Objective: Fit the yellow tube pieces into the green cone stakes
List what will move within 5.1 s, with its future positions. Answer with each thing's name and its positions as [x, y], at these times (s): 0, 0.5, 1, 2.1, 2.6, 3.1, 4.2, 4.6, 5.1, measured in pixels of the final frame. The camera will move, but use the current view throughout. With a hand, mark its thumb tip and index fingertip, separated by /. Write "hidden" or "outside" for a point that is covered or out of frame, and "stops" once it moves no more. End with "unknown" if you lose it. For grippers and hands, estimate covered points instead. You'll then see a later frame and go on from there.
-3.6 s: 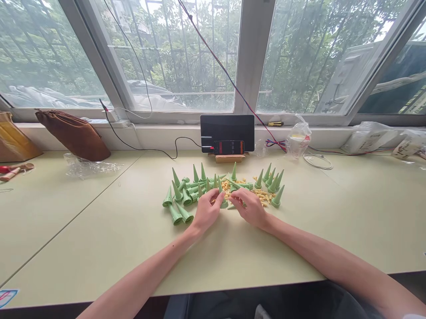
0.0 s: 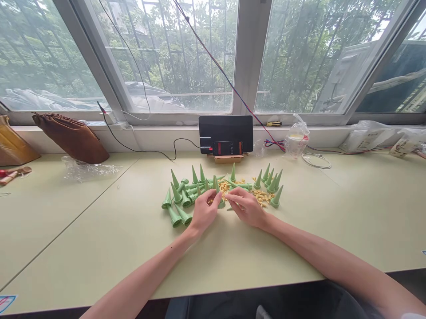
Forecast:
green cone stake: [217, 186] [217, 185] [219, 186] [227, 193] stops
left hand: [224, 193]/[219, 203] [223, 193]/[222, 199] [225, 193]/[224, 196] [228, 196]/[229, 194] [226, 195]/[229, 190] [226, 197]/[231, 193] [232, 202]/[233, 193] [230, 200]/[232, 190] [233, 209]/[234, 191]
right hand: [232, 202]/[223, 199] [231, 200]/[227, 199] [231, 201]/[226, 200] [229, 205]/[233, 212] [229, 203]/[229, 209] [228, 206]/[233, 213] [230, 204]/[231, 212] [231, 201]/[234, 209] [232, 200]/[232, 206]

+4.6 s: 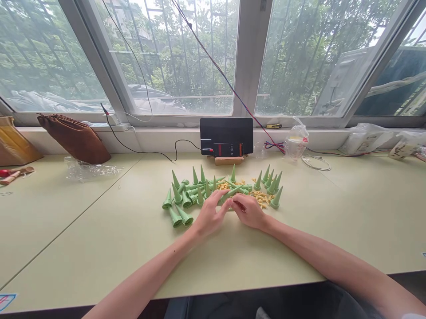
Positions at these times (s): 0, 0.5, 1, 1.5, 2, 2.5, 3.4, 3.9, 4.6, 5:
left hand: [230, 200]/[233, 191] [234, 210]/[234, 192] [233, 208]/[233, 194] stops
right hand: [231, 202]/[234, 209] [232, 201]/[233, 207] [232, 203]/[232, 209] [230, 201]/[230, 199] [231, 202]/[229, 202] [231, 202]/[228, 203] [231, 201]/[225, 194] stops

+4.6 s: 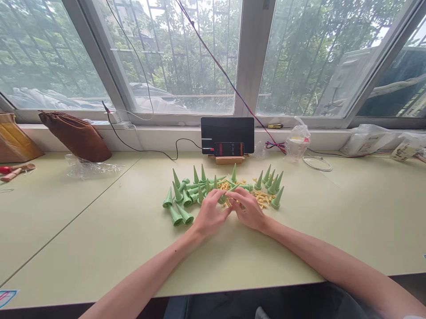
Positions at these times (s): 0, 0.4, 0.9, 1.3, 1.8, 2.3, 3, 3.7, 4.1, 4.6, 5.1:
right hand: [232, 201]/[224, 196] [233, 200]/[224, 195] [231, 200]/[235, 188] [231, 199]/[235, 191] [231, 199]/[231, 202] [232, 199]/[230, 202] [231, 200]/[239, 210] stops

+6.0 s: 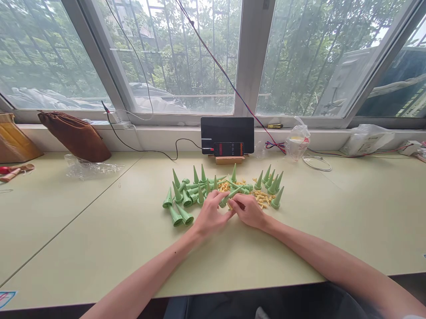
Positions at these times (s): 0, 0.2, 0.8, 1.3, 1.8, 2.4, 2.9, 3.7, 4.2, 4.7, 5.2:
left hand: [234, 208]/[233, 194] [231, 209]/[234, 194] [228, 204]/[232, 195] [228, 203]/[233, 193] [228, 203]/[232, 191] [227, 203]/[233, 190] [227, 201]/[232, 192] stops
right hand: [231, 201]/[237, 211] [231, 200]/[238, 210] [229, 203]/[231, 206] [231, 201]/[231, 204] stops

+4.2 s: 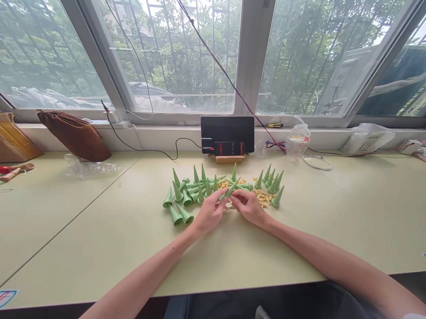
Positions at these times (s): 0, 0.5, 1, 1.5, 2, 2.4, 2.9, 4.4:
left hand: [229, 199]/[233, 188] [230, 200]/[231, 190] [230, 200]/[232, 190] [229, 197]/[231, 190] [229, 198]/[230, 189] [229, 200]/[231, 191] [230, 199]/[234, 201] [231, 199]/[232, 191]
right hand: [231, 198]/[230, 202] [232, 199]/[230, 204] [230, 199]/[231, 202] [231, 202]/[231, 195] [233, 196]/[234, 203] [232, 195]/[237, 204] [230, 202]/[237, 210] [234, 194]/[241, 204]

